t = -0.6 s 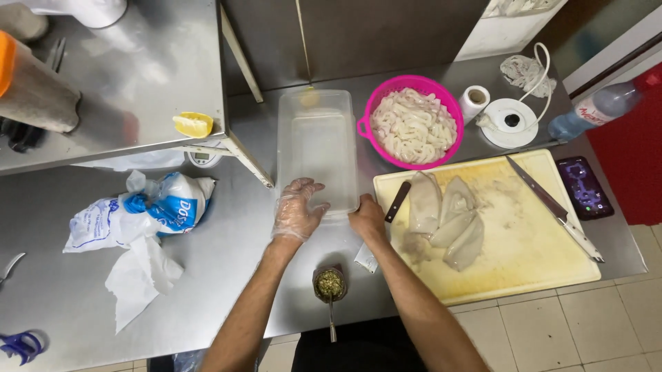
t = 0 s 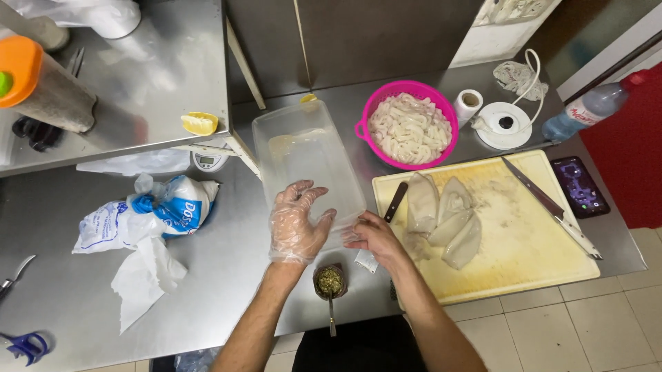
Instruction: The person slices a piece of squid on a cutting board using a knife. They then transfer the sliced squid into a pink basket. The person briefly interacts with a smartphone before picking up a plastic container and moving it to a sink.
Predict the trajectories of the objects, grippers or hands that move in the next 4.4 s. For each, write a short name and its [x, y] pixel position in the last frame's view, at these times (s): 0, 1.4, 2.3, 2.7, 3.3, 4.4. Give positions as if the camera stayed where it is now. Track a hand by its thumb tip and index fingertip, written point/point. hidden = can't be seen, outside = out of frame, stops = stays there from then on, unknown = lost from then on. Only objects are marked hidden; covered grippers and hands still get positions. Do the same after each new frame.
clear rectangular plastic container: [308, 170] outside outside outside outside outside
left hand: [331, 213]/[324, 192] outside outside outside outside outside
right hand: [353, 230]/[350, 215] outside outside outside outside outside

